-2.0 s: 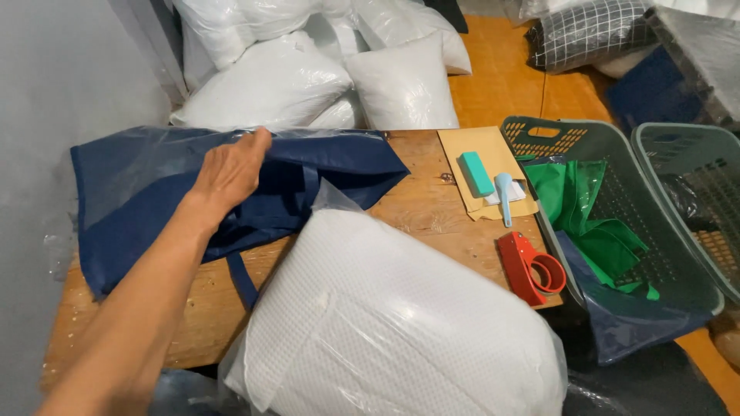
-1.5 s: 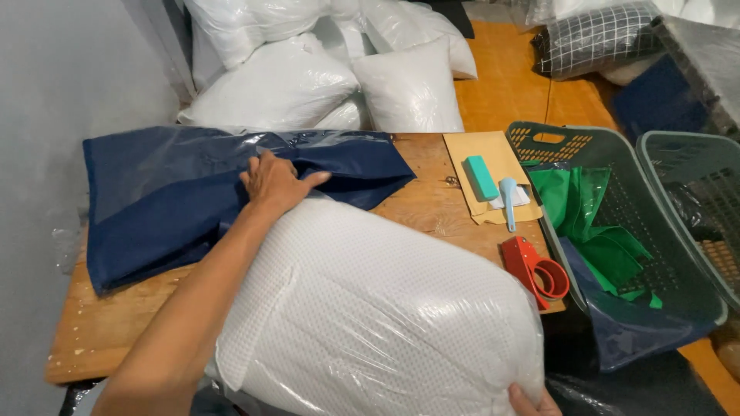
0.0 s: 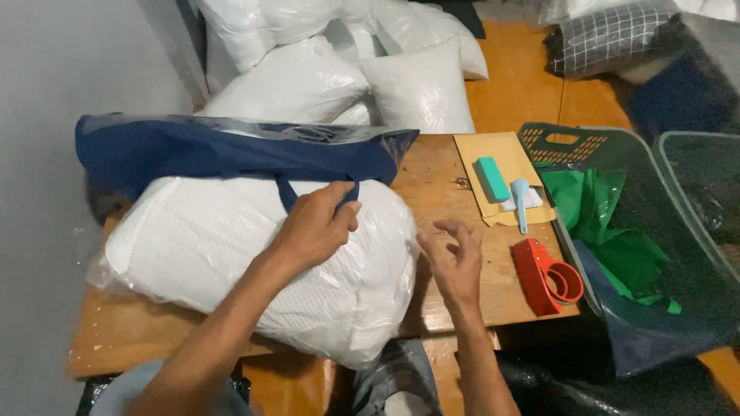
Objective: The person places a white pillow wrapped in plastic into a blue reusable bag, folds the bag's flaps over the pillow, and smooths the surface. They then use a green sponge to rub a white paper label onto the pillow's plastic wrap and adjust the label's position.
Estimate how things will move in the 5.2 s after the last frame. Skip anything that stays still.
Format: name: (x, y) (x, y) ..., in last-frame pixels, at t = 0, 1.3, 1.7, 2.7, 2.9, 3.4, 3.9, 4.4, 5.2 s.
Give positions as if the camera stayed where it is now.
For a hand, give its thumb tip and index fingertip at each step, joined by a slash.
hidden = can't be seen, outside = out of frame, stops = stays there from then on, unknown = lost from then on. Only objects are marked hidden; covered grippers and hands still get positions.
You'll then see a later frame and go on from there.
white textured pillow wrapped in plastic: (264, 263) (262, 253) (258, 256) (262, 242) (252, 239) (265, 239) (271, 234) (259, 271) (285, 248)
navy blue bag with clear window: (243, 153) (247, 145) (247, 151) (307, 144) (322, 155) (332, 167) (335, 163) (293, 170) (267, 154)
left hand: (351, 204)/(352, 193) (351, 238)/(335, 203) (346, 233)/(333, 202) (388, 277)/(393, 241) (382, 264)/(383, 255) (191, 188)/(207, 192) (197, 130)/(174, 123) (141, 212)/(138, 211) (147, 243)/(146, 239)
right hand: (418, 233)/(434, 223) (384, 164)/(377, 150) (406, 199)/(407, 194) (434, 249)/(428, 239) (416, 258)/(407, 253) (399, 273)/(403, 256) (406, 261)/(412, 248) (416, 229)/(424, 215) (313, 281)/(282, 260)

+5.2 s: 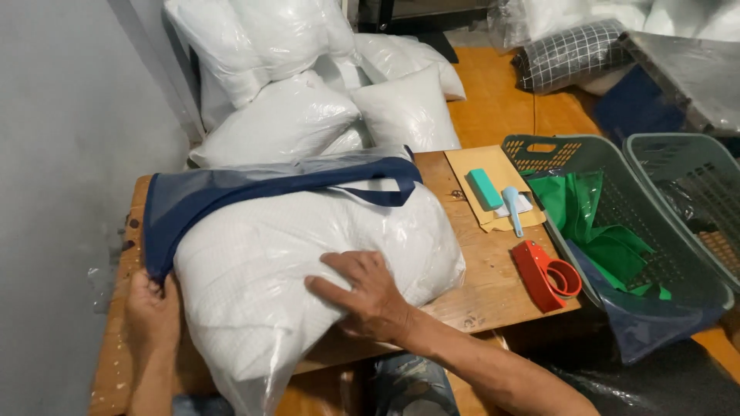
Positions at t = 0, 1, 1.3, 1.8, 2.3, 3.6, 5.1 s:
white textured pillow wrapped in plastic: (314, 266) (304, 247) (294, 228) (281, 247) (275, 238) (338, 233) (335, 213)
navy blue bag with clear window: (277, 183) (251, 184) (244, 193) (249, 220) (255, 223) (331, 237) (331, 228)
left hand: (168, 277)/(167, 273) (169, 288)/(160, 279) (143, 300)/(156, 320) (354, 335)/(315, 306) (374, 293)/(374, 254) (155, 289)/(165, 300) (395, 298)/(379, 273)
right hand: (338, 297)/(313, 278) (289, 266)/(251, 236) (240, 279)/(216, 230) (417, 237)/(421, 226) (416, 267)/(410, 264) (462, 279)/(474, 276) (417, 228)/(402, 220)

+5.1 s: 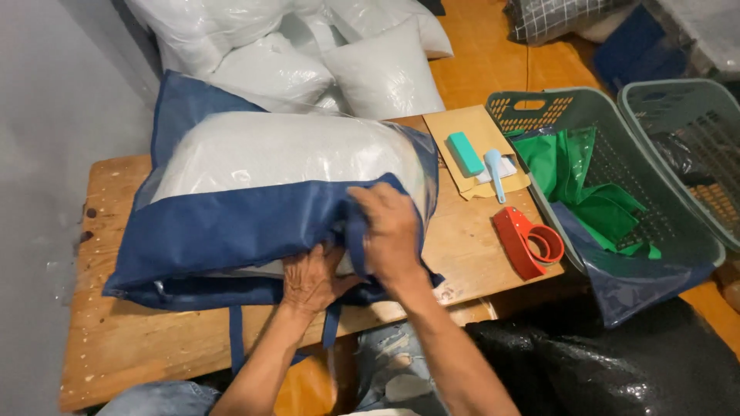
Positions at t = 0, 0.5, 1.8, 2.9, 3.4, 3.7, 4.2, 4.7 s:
white textured pillow wrapped in plastic: (289, 191) (271, 180) (281, 172) (288, 177) (292, 184) (289, 193) (289, 196) (288, 184)
navy blue bag with clear window: (277, 208) (262, 215) (287, 208) (292, 211) (290, 226) (287, 235) stops
left hand: (360, 275)/(341, 251) (333, 245)/(337, 207) (170, 317)/(166, 317) (290, 153)/(264, 118) (293, 187)/(266, 140) (302, 208)/(271, 152) (302, 220)/(271, 159) (299, 205)/(265, 145)
right hand: (365, 202)/(348, 195) (339, 260)/(319, 244) (452, 240)/(449, 210) (317, 137)/(337, 115) (323, 163)/(342, 128) (321, 181)/(341, 152) (308, 169)/(331, 141) (308, 159)/(330, 119)

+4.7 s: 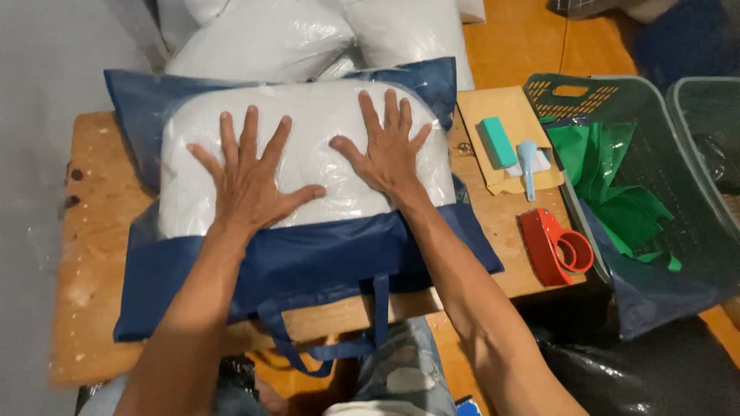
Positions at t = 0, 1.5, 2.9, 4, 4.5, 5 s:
navy blue bag with clear window: (303, 225) (310, 216) (313, 214) (309, 226) (299, 219) (314, 222)
left hand: (321, 193)/(287, 119) (148, 354)/(80, 343) (142, 303)/(143, 282) (389, 191)/(359, 134) (427, 198)/(413, 129) (430, 200)/(414, 124)
right hand: (335, 140)/(363, 94) (471, 280)/(506, 262) (397, 332)/(396, 323) (446, 107)/(437, 105) (457, 78)/(461, 93) (555, 158)/(559, 162)

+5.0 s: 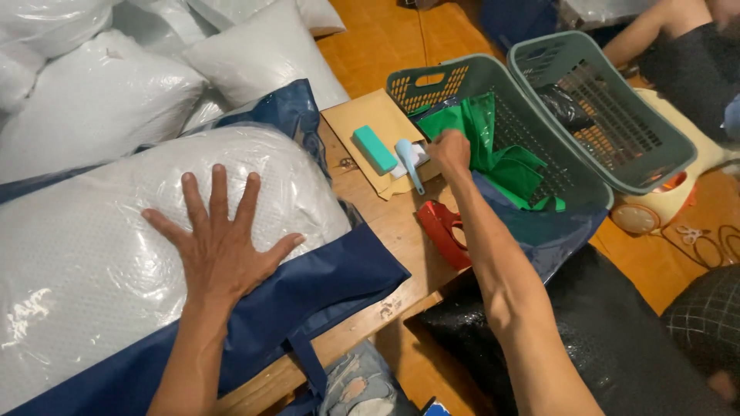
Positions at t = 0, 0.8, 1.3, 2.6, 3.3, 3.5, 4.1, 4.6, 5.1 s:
white textured pillow wrapped in plastic: (162, 254) (158, 255) (160, 257) (146, 269) stops
white paper label with blue print: hidden hidden (420, 150) (290, 231) (178, 255) (178, 257) (173, 267) (170, 274) (184, 258)
green rectangular sponge: (375, 149) (375, 149) (375, 149) hidden (362, 139) (294, 134) (187, 164) (174, 221) (169, 292)
left hand: (299, 242)/(254, 171) (300, 241)/(255, 174) (297, 243)/(253, 174) (238, 256)/(179, 195) (133, 296)/(72, 276) (136, 298)/(78, 279) (139, 298)/(86, 284) stops
right hand: (429, 148)/(434, 150) (433, 149)/(433, 154) (415, 157)/(433, 147) (353, 157)/(349, 151) (355, 150)/(376, 140) (307, 159)/(304, 130) (208, 185)/(192, 164) (204, 238)/(176, 222) (197, 306)/(170, 290)

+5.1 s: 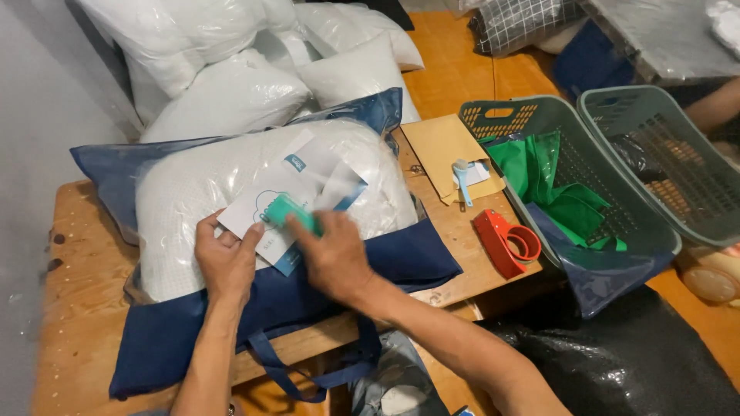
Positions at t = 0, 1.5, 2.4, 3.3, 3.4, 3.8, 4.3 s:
white paper label with blue print: (294, 206) (293, 216) (289, 201) (283, 203) (269, 198) (316, 182) (310, 197)
green rectangular sponge: (291, 216) (373, 148) (255, 220) (366, 159) (374, 159) (390, 160) (274, 211)
left hand: (260, 225)/(226, 210) (255, 226)/(226, 227) (244, 236)/(225, 233) (250, 230)/(229, 232) (239, 227)/(222, 225) (293, 240)/(312, 234) (295, 263)/(315, 242)
right hand: (303, 236)/(288, 219) (366, 165)/(375, 139) (269, 242)/(248, 218) (367, 184)/(366, 155) (374, 178)/(378, 151) (391, 182)/(401, 159) (296, 236)/(276, 211)

